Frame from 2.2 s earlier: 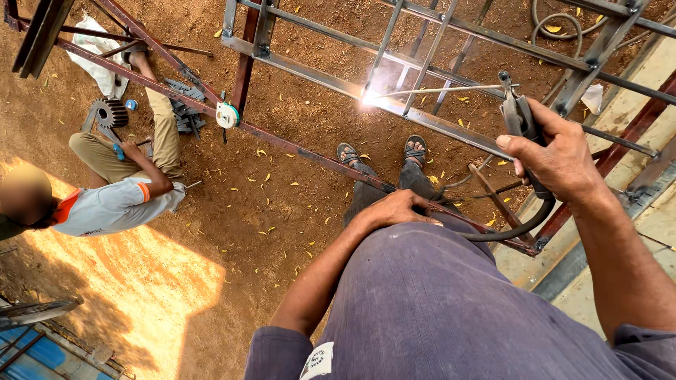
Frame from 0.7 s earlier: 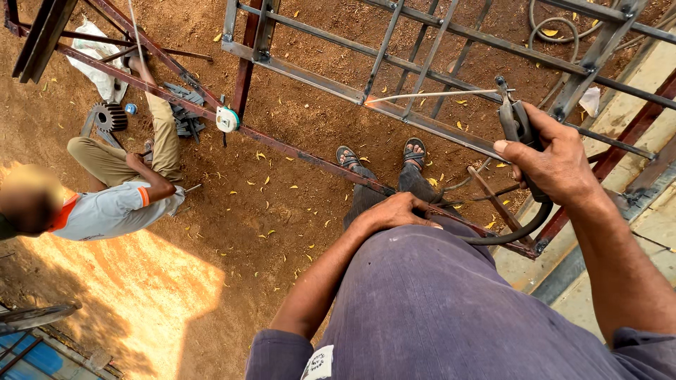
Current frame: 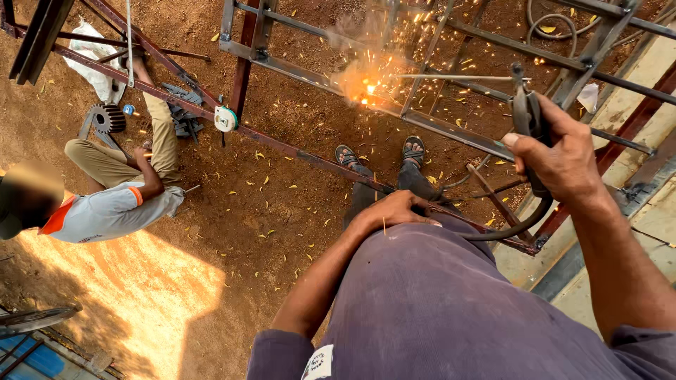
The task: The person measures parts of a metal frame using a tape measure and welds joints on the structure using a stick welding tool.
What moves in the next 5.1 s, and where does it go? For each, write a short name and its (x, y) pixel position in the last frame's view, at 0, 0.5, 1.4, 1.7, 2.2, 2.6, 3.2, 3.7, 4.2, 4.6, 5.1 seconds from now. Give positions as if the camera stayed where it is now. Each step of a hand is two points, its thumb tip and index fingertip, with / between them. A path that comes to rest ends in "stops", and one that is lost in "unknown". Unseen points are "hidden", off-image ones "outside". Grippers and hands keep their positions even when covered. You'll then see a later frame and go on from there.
black stick welding electrode holder with rod and cable: (530, 125) (557, 170) (548, 168) (549, 167) (543, 159) (546, 169) (469, 150) (462, 143) (460, 143) (459, 143) (470, 141)
left hand: (434, 228)/(426, 219) (428, 231)/(424, 219) (430, 233)/(425, 222) (431, 234)/(425, 223) (431, 233)/(425, 222) (431, 229)/(426, 216) (443, 225)/(436, 207) stops
right hand: (510, 140)/(518, 102) (542, 179)/(546, 147) (532, 179)/(537, 145) (532, 179)/(537, 144) (530, 173)/(535, 138) (517, 194)/(552, 131) (453, 180)/(465, 118) (447, 179)/(457, 109) (447, 179)/(454, 110) (448, 179)/(453, 109) (455, 176)/(469, 105)

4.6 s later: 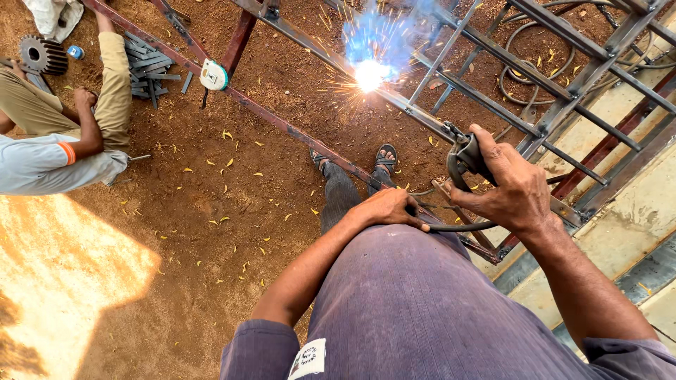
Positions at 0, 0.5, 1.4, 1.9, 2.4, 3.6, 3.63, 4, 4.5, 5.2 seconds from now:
black stick welding electrode holder with rod and cable: (470, 155) (481, 155) (495, 190) (497, 191) (498, 190) outside outside outside outside outside
left hand: (425, 232)/(411, 218) (424, 230)/(410, 218) (422, 231)/(408, 218) (424, 230)/(410, 218) (425, 229)/(411, 215) (484, 227)/(479, 218) (493, 228)/(490, 219) (624, 152)/(616, 127) outside outside
right hand: (449, 187)/(474, 123) (457, 185)/(490, 122) (469, 216)/(506, 161) (471, 216)/(510, 159) (472, 215)/(510, 159) (631, 171)/outside (625, 171)/outside outside outside outside

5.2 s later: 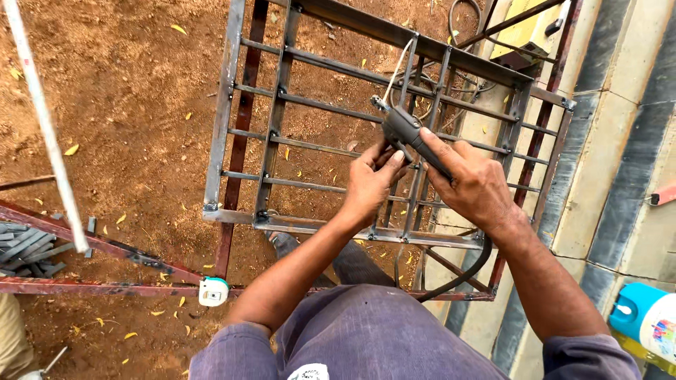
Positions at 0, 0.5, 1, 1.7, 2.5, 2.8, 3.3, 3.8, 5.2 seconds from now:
black stick welding electrode holder with rod and cable: (412, 133) (408, 125) (405, 128) (404, 129) (402, 133) (401, 133) stops
right hand: (427, 169)/(425, 127) (425, 162)/(421, 120) (422, 164)/(419, 123) (422, 165)/(416, 125) (423, 168)/(414, 129) (420, 167)/(413, 130) stops

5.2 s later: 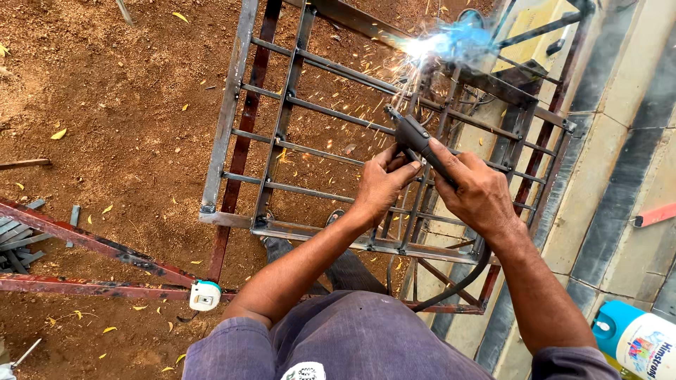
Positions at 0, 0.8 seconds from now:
black stick welding electrode holder with rod and cable: (417, 139) (495, 122)
left hand: (416, 165)/(411, 143) (470, 144)/(468, 120)
right hand: (436, 176)/(433, 139) (489, 159)/(507, 126)

